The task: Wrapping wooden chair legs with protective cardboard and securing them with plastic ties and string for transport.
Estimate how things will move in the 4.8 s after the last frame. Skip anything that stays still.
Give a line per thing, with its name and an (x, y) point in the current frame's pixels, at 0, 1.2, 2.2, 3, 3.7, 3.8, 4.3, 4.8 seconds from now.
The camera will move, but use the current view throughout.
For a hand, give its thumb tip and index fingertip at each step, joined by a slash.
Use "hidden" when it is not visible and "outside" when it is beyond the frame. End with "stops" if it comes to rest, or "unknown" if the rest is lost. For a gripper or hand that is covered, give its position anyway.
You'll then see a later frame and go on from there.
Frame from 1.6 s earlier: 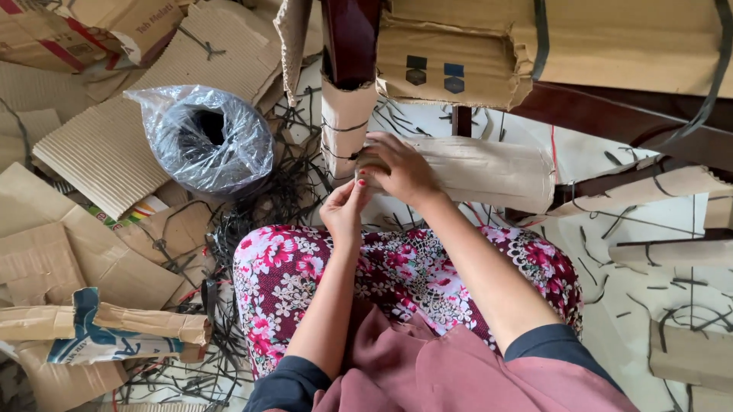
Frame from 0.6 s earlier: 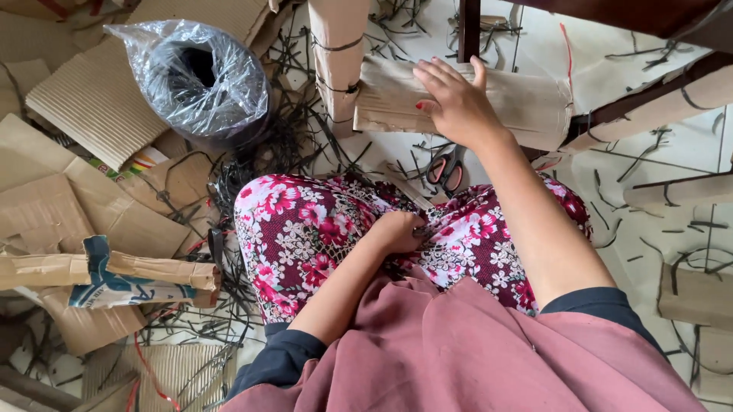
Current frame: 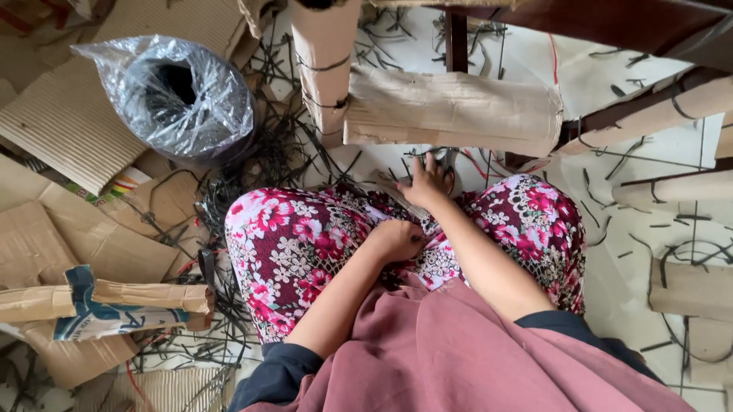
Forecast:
thin black plastic tie: hidden (408, 116) (430, 150) (439, 149) (446, 143) (447, 144) (448, 112) (446, 111)
left hand: (423, 244)/(418, 241) (395, 161)/(399, 154) (428, 161)/(431, 157) (436, 160)/(438, 153) (407, 168)/(399, 155) (409, 171)/(408, 164) (428, 109)/(435, 111) (432, 125)/(435, 120)
right hand: (394, 183)/(414, 160) (422, 57)/(415, 55) (406, 131)/(423, 78) (404, 132)/(419, 87) (449, 119)/(442, 110) (448, 119)/(443, 109) (456, 127)/(454, 122) (450, 128)/(446, 124)

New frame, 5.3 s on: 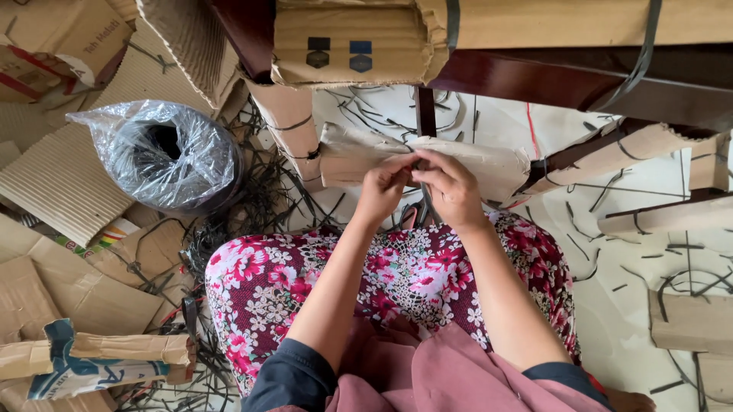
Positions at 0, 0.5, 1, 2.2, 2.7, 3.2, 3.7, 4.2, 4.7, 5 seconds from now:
left hand: (407, 170)/(418, 154) (404, 166)/(409, 129) (403, 170)/(359, 121) (410, 181)/(380, 136) (401, 178)/(378, 141) (396, 184)/(395, 175) (403, 203)/(404, 204) (420, 174)/(420, 152) (397, 157)/(399, 148) (398, 156)/(399, 146)
right hand: (419, 168)/(410, 171) (416, 167)/(413, 169) (425, 178)/(418, 182) (409, 157)/(414, 153) (411, 165)/(418, 177) (412, 167)/(409, 166) (414, 133)/(415, 132) (419, 158)/(417, 159) (410, 162)/(406, 163) (397, 171)/(400, 159)

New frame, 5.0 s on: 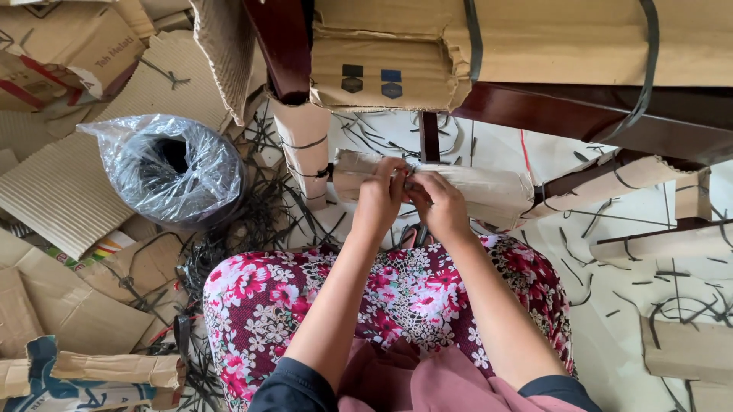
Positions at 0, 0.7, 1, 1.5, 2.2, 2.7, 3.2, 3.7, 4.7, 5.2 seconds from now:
thin black plastic tie: (408, 174) (413, 182) (417, 188) (415, 184) (414, 177) (411, 183) stops
wide shiny black plastic strip: hidden hidden hidden hidden hidden hidden hidden hidden (360, 224) (325, 234)
left hand: (405, 174)/(406, 164) (390, 167)/(380, 140) (396, 164)/(367, 128) (415, 199)/(392, 150) (419, 200)/(415, 189) (396, 212)/(397, 216) (401, 296)/(401, 294) (398, 307)/(400, 310) (347, 225)/(360, 221) (347, 235)/(361, 236)
right hand: (402, 189)/(406, 177) (417, 187)/(415, 186) (412, 187)/(407, 194) (408, 176)/(409, 174) (419, 186)/(417, 189) (430, 161)/(426, 162) (425, 279)/(422, 261) (391, 231)/(392, 219) (400, 252)/(398, 245) (348, 272)/(344, 268)

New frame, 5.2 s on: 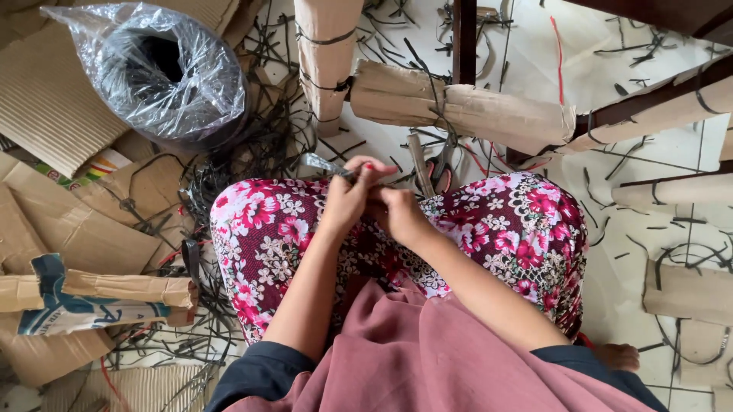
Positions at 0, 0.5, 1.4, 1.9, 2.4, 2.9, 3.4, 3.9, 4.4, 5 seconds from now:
pale cardboard sleeve: (460, 110) (460, 110) (460, 110) (460, 110) (460, 110) (460, 110) (462, 108) (457, 112) (473, 113) (481, 112)
wide shiny black plastic strip: (340, 171) (333, 170) (320, 176) (312, 185) stops
red plastic string: (475, 160) (471, 169) (463, 185) (414, 197) (407, 163) (519, 138) (493, 157) (485, 158) (515, 149) (535, 126)
left hand: (372, 163)/(387, 166) (374, 179)/(330, 165) (379, 184)/(361, 205) (395, 186)/(403, 199) (401, 181)/(421, 190) (501, 161)/(504, 170) (478, 175)/(485, 173) (476, 169)/(472, 154) (497, 173)/(497, 172) (524, 164)/(557, 138)
right hand: (367, 207)/(363, 203) (441, 163)/(472, 145) (417, 195)/(410, 193) (503, 129)/(512, 122) (501, 179)/(502, 172) (552, 99)/(555, 100) (485, 131)/(508, 99) (479, 107)/(501, 130) (520, 141)/(515, 137) (536, 160)/(528, 159)

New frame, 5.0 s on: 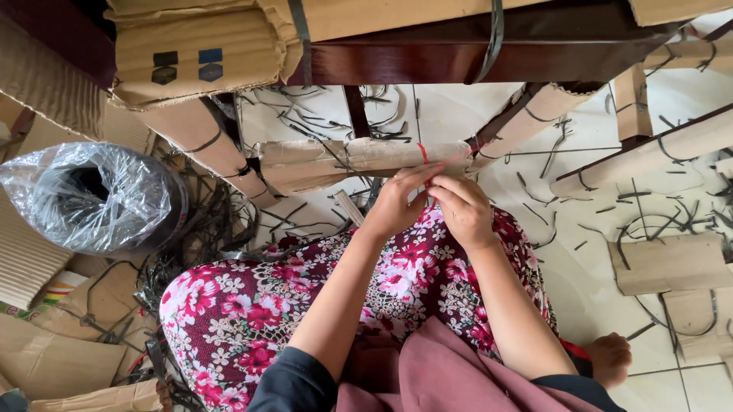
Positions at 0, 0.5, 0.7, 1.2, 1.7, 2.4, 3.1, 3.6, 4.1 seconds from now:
red plastic string: (424, 158) (424, 161) (420, 162) (419, 177) (417, 173) (429, 175) (430, 174) (423, 182) (423, 155)
left hand: (429, 193)/(444, 165) (433, 191)/(438, 164) (426, 187)/(431, 183) (420, 190)/(426, 190) (416, 196)/(421, 198) (414, 196)/(416, 199) (418, 202)/(420, 203) (409, 221)/(413, 221) (427, 154)/(419, 147)
right hand: (437, 187)/(428, 189) (439, 174)/(435, 173) (438, 177)/(435, 178) (433, 182)/(435, 183) (422, 181)/(414, 180) (435, 169)/(430, 174) (438, 177)/(431, 189) (425, 115)/(425, 124) (416, 119)/(413, 120)

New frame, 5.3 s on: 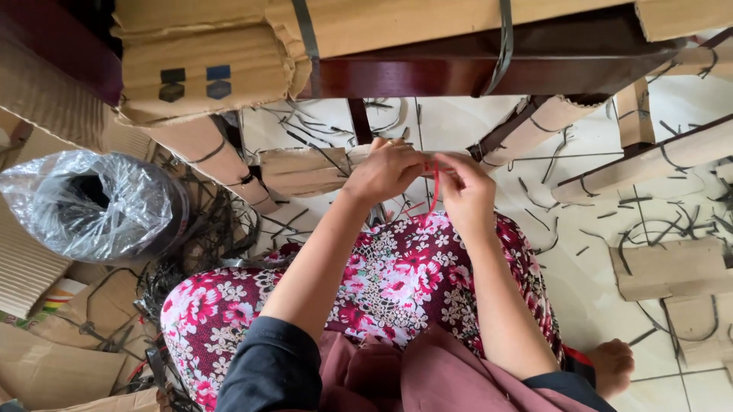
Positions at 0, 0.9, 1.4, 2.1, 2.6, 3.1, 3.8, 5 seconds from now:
red plastic string: (435, 180) (415, 183) (411, 182) (414, 180) (414, 180) (419, 172) (422, 172) (414, 182)
left hand: (424, 170)/(422, 171) (417, 175)/(420, 171) (413, 174)/(416, 175) (417, 170)/(421, 171) (414, 173)/(420, 172) (412, 178)/(416, 175) (422, 180)/(420, 182) (409, 166)/(411, 170)
right hand: (441, 165)/(434, 152) (420, 180)/(426, 160) (419, 164)/(418, 162) (425, 165)/(419, 158) (426, 168)/(426, 167) (428, 168)/(431, 168) (430, 174)/(428, 161) (435, 189)/(435, 189)

